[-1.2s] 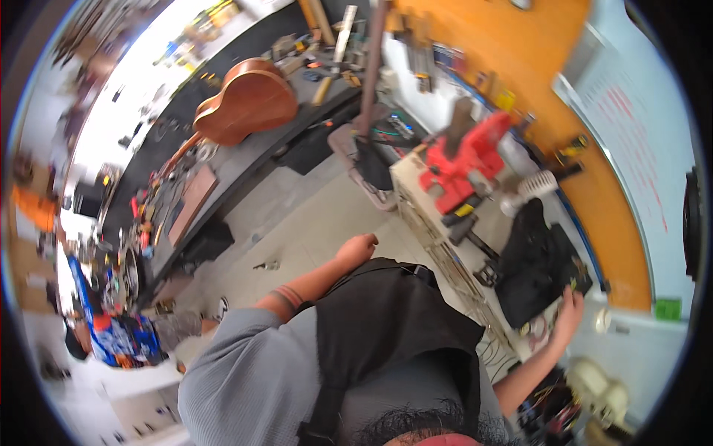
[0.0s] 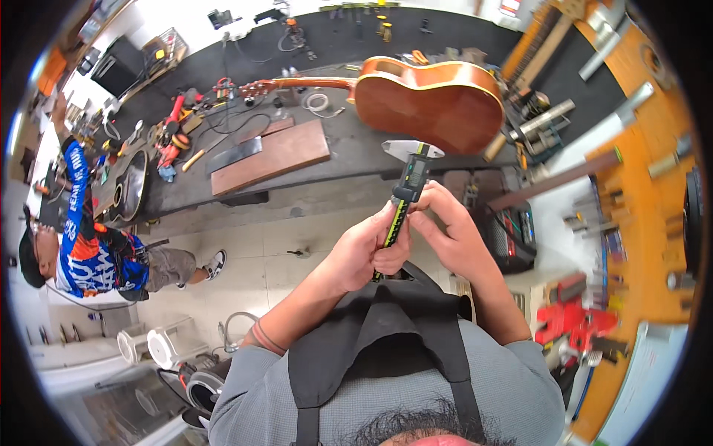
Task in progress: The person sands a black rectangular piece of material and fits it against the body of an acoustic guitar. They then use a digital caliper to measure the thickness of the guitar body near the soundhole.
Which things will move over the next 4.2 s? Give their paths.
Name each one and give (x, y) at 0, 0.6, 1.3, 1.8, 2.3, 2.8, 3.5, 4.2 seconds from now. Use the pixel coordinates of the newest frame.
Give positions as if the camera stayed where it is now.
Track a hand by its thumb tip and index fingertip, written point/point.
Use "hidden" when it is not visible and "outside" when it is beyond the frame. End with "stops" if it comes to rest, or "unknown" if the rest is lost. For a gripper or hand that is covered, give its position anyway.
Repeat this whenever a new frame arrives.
black and yellow digital caliper: (404, 198) (356, 71) (343, 76) (338, 79) (367, 80) (375, 74) stops
left hand: (385, 202)/(400, 242) (342, 80)/(364, 98) (338, 87)/(341, 69) (326, 87)/(332, 71) (343, 80)/(354, 68) (353, 78)/(360, 69) stops
right hand: (414, 217)/(410, 211) (369, 67)/(370, 58) (369, 63)/(369, 74) (368, 64)/(367, 73) (412, 78)/(412, 90) (409, 86)/(411, 74) (408, 92)/(410, 79) (409, 92)/(410, 80)

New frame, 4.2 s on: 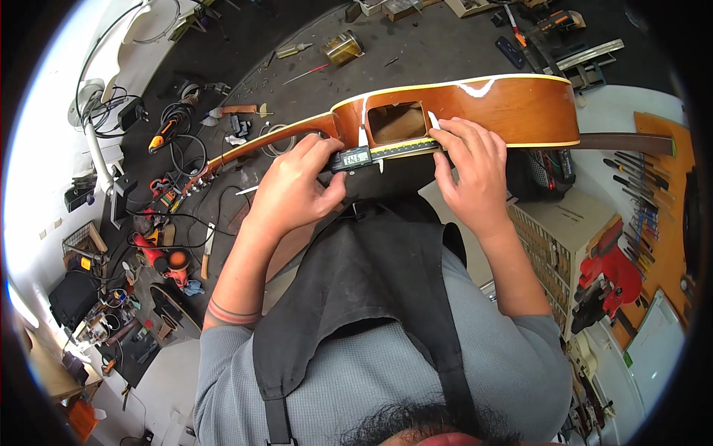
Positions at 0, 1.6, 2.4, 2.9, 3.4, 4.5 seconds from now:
black and yellow digital caliper: (373, 155) (374, 156) (372, 155) (371, 155) (372, 156) (304, 152)
left hand: (337, 177)/(340, 147) (341, 178)/(343, 150) (339, 177)/(342, 149) (340, 177)/(342, 149) (339, 177)/(342, 148) (298, 217)/(293, 184)
right hand: (444, 156)/(439, 133) (446, 156)/(442, 134) (445, 155)/(441, 133) (445, 155)/(441, 133) (445, 154)/(441, 133) (358, 189)/(354, 172)

